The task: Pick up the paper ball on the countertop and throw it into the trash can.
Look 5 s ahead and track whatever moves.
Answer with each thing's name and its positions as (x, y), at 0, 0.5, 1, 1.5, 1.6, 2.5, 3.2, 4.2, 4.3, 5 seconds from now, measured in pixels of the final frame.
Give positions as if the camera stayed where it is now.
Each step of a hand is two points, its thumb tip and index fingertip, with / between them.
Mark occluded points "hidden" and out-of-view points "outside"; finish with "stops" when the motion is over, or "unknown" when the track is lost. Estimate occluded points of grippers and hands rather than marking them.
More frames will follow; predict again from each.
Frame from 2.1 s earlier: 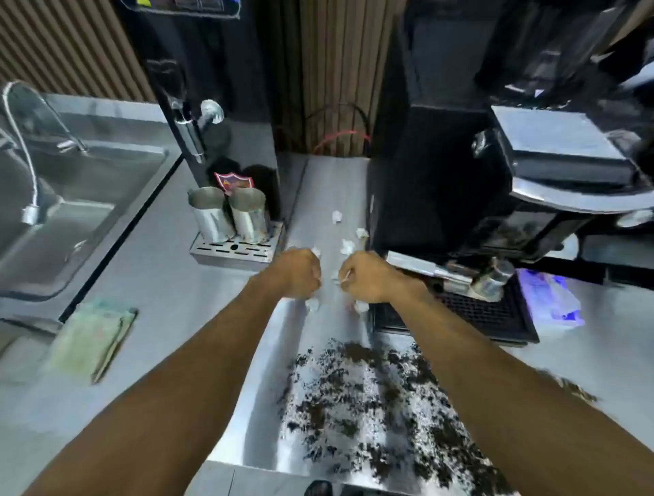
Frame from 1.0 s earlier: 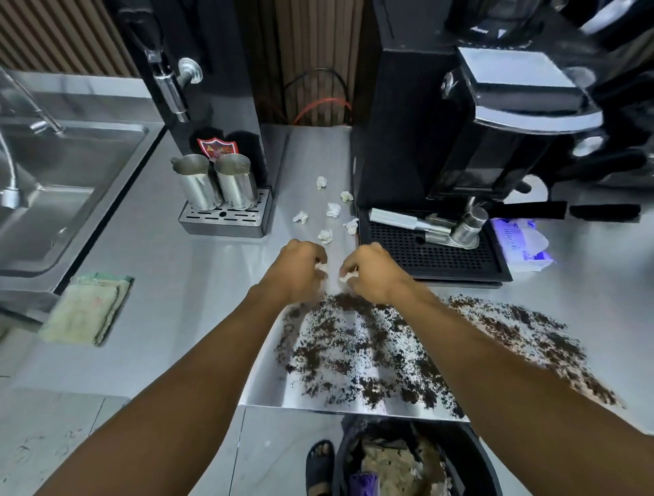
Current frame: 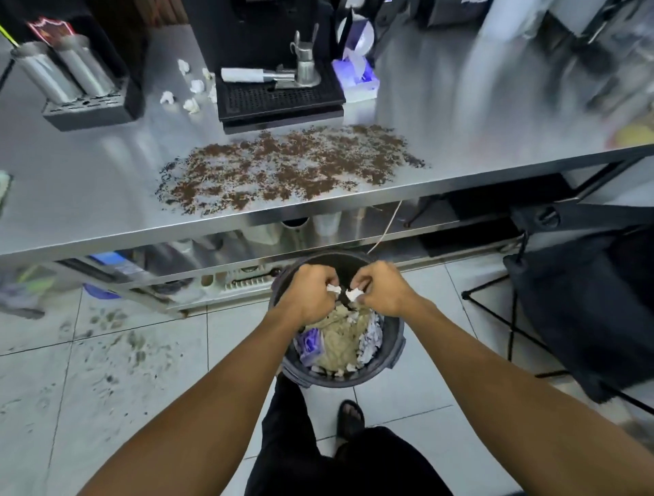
crumpled white paper ball: (168, 98) (168, 98) (168, 98) (168, 98) (171, 99) (227, 147) (327, 291) hidden hidden hidden
crumpled white paper ball: (191, 105) (191, 105) (191, 105) (191, 105) (186, 107) (238, 139) (341, 295) hidden hidden hidden
crumpled white paper ball: (197, 86) (197, 86) (197, 86) (197, 86) (197, 86) (197, 86) (197, 86) (197, 86) (197, 86) (200, 103)
crumpled white paper ball: (214, 94) (214, 94) (214, 94) (214, 94) (214, 94) (214, 94) (214, 94) (214, 94) (214, 94) (217, 107)
left hand: (333, 294)/(337, 290) (329, 304)/(329, 297) (200, 150)/(204, 140) (152, 95)/(159, 91) (157, 93)/(165, 90) (218, 145)/(228, 139) (321, 296)/(329, 291) (225, 156)/(235, 150) (206, 137)/(216, 129) (191, 97)/(199, 96)
right hand: (359, 303)/(351, 294) (351, 306)/(345, 296) (226, 143)/(218, 137) (179, 100)/(172, 88) (184, 106)/(178, 98) (234, 146)/(228, 140) (348, 301)/(336, 296) (250, 152)/(238, 155) (226, 130)/(217, 133) (203, 95)/(197, 92)

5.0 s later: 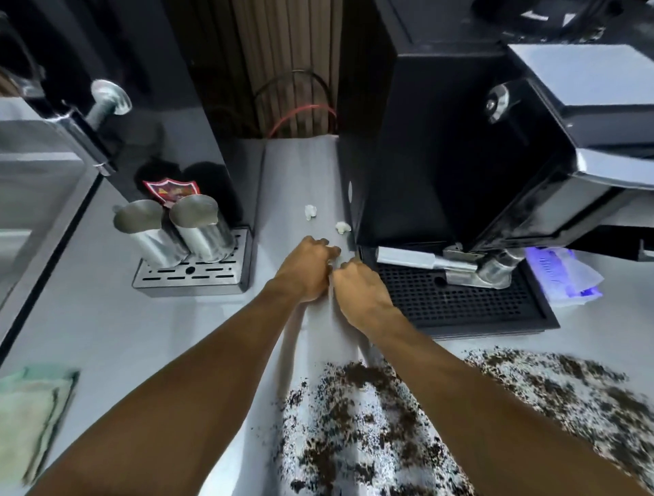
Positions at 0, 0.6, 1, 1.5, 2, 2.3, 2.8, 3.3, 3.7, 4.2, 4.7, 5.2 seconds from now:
crumpled white paper ball: (341, 293) (356, 345) outside outside hidden hidden hidden hidden hidden hidden hidden hidden
crumpled white paper ball: (366, 304) (378, 342) outside outside hidden hidden hidden hidden hidden hidden hidden hidden
crumpled white paper ball: (311, 212) (311, 212) (311, 212) (311, 212) (311, 212) (311, 212) (311, 212) (311, 212) (308, 249) (387, 438) outside hidden
crumpled white paper ball: (342, 228) (342, 228) (342, 228) (342, 228) (342, 228) (342, 228) (342, 228) (357, 277) (373, 330) (401, 426) outside hidden
left hand: (325, 270)/(332, 265) (359, 359)/(366, 344) outside outside outside outside (303, 295)/(314, 281) (308, 240)/(313, 202) (304, 260)/(307, 261) (380, 446)/(390, 428) outside outside
right hand: (350, 285)/(338, 272) (384, 356)/(376, 344) outside outside outside outside (332, 310)/(325, 291) (316, 260)/(331, 226) (330, 268)/(319, 260) (415, 448)/(392, 432) outside outside

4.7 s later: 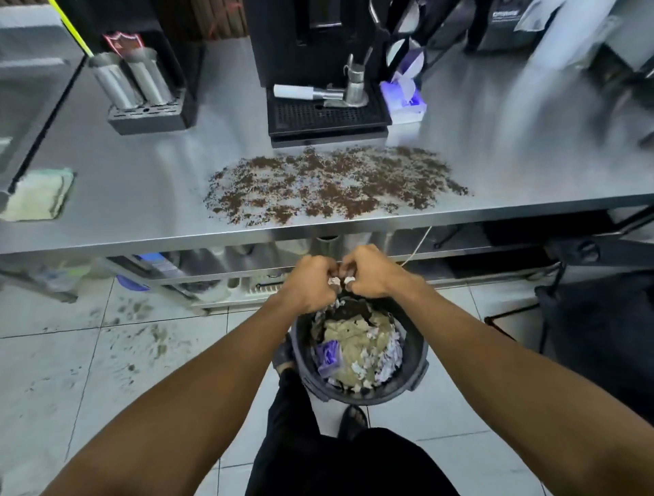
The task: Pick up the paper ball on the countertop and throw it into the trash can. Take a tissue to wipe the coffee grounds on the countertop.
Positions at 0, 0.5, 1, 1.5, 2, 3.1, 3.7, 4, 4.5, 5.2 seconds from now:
white tissue: (406, 90) (406, 90) (406, 90) (406, 90) (403, 84) (397, 91) (386, 160) (391, 131) (425, 125) (423, 150)
left hand: (333, 288)/(337, 283) (372, 338)/(369, 330) (358, 260)/(369, 270) (381, 165)/(398, 162) (413, 76)/(409, 84) (411, 71)/(418, 73) (374, 156)/(397, 93) (390, 132)/(414, 114) (421, 114)/(431, 110) (413, 146)/(420, 141)
right hand: (354, 284)/(345, 285) (384, 334)/(377, 328) (409, 264)/(393, 271) (413, 166)/(404, 161) (413, 86)/(413, 83) (396, 113)/(391, 87) (365, 138)/(360, 137) (398, 114)/(398, 129) (440, 117)/(433, 118) (442, 147)/(434, 142)

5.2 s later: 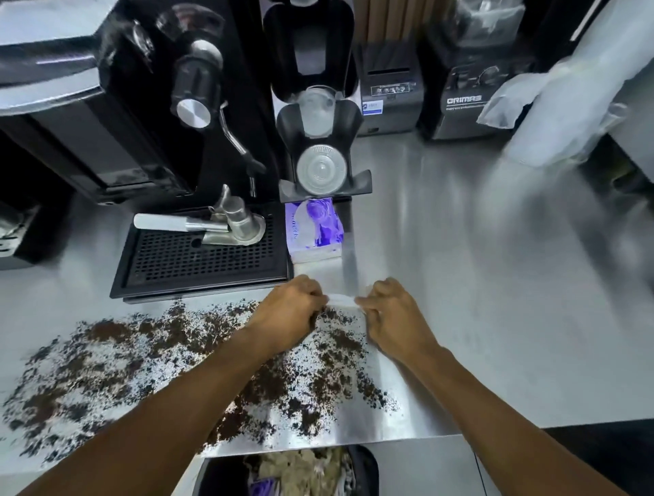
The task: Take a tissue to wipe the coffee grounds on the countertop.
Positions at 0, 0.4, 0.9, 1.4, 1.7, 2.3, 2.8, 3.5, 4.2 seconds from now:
white tissue: (342, 301) (353, 290) (308, 359) (385, 370) (349, 388) (430, 367) (305, 384) (287, 327) (240, 334)
brown coffee grounds: (194, 368) (191, 370) (161, 368) (207, 364) (215, 377) (229, 385) (195, 396) (190, 391) (167, 389)
left hand: (317, 312)/(330, 300) (328, 292)/(342, 276) (292, 336)/(313, 331) (374, 332)/(385, 331) (323, 340)/(342, 343) (396, 325)/(410, 324) (295, 327)/(313, 336) (291, 299)/(303, 293) (257, 313)/(256, 305)
right hand: (362, 307)/(352, 299) (379, 297)/(368, 289) (353, 367)/(336, 354) (429, 385)/(418, 368) (368, 418)/(356, 394) (455, 383)/(449, 364) (321, 410)/(316, 391) (320, 340)/(319, 342) (290, 350)/(285, 338)

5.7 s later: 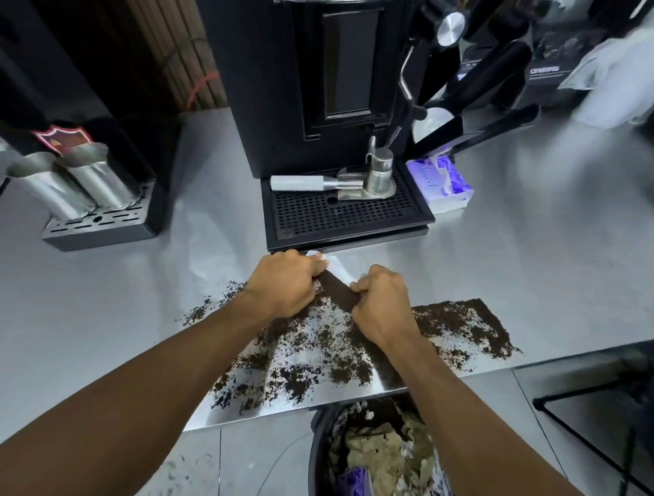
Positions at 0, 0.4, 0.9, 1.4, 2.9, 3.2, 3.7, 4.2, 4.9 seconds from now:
white tissue: (338, 269) (302, 274) (273, 288) (226, 269) (221, 337) (186, 292) (205, 357) (184, 347) (287, 342)
brown coffee grounds: (342, 337) (327, 342) (324, 347) (298, 343) (320, 358) (296, 358) (308, 361) (312, 361) (377, 351)
left hand: (306, 269)/(328, 253) (268, 281)/(292, 263) (237, 285)/(254, 285) (189, 283)/(205, 275) (188, 374)/(203, 352) (137, 311)/(163, 294) (186, 399)/(184, 404) (154, 393)/(163, 369) (308, 402)/(305, 387)
right hand: (362, 300)/(350, 290) (329, 306)/(319, 296) (308, 302)/(291, 292) (255, 251)/(244, 253) (261, 314)/(243, 325) (224, 279)/(201, 282) (234, 330)/(226, 340) (222, 314)/(202, 326) (300, 302)/(287, 323)

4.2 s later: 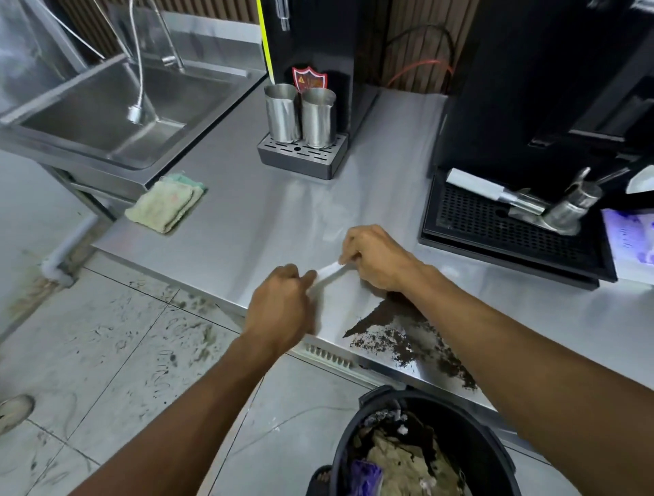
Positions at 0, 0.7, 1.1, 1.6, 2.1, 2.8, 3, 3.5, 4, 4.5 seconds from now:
white tissue: (328, 272) (410, 314) (437, 321) (339, 249) (383, 260) (467, 304) (466, 316) (484, 339) (510, 353) (525, 367)
brown coffee grounds: (419, 343) (495, 367) (523, 374) (480, 360) (480, 360) (524, 371) (528, 378) (558, 401) (567, 414) (561, 421)
left hand: (302, 292)/(311, 280) (413, 370)/(414, 357) (431, 349)/(427, 338) (321, 270)/(332, 255) (372, 284)/(374, 279) (456, 308)/(432, 316) (453, 330)/(440, 330) (469, 361)/(472, 372) (495, 362)/(475, 360) (504, 375)/(492, 367)
right hand: (360, 264)/(343, 264) (431, 287)/(412, 299) (458, 295)/(443, 304) (365, 233)/(346, 236) (415, 256)/(404, 262) (511, 312)/(494, 310) (509, 316)/(489, 316) (514, 330)/(491, 323) (550, 356)/(527, 346) (569, 378)/(545, 365)

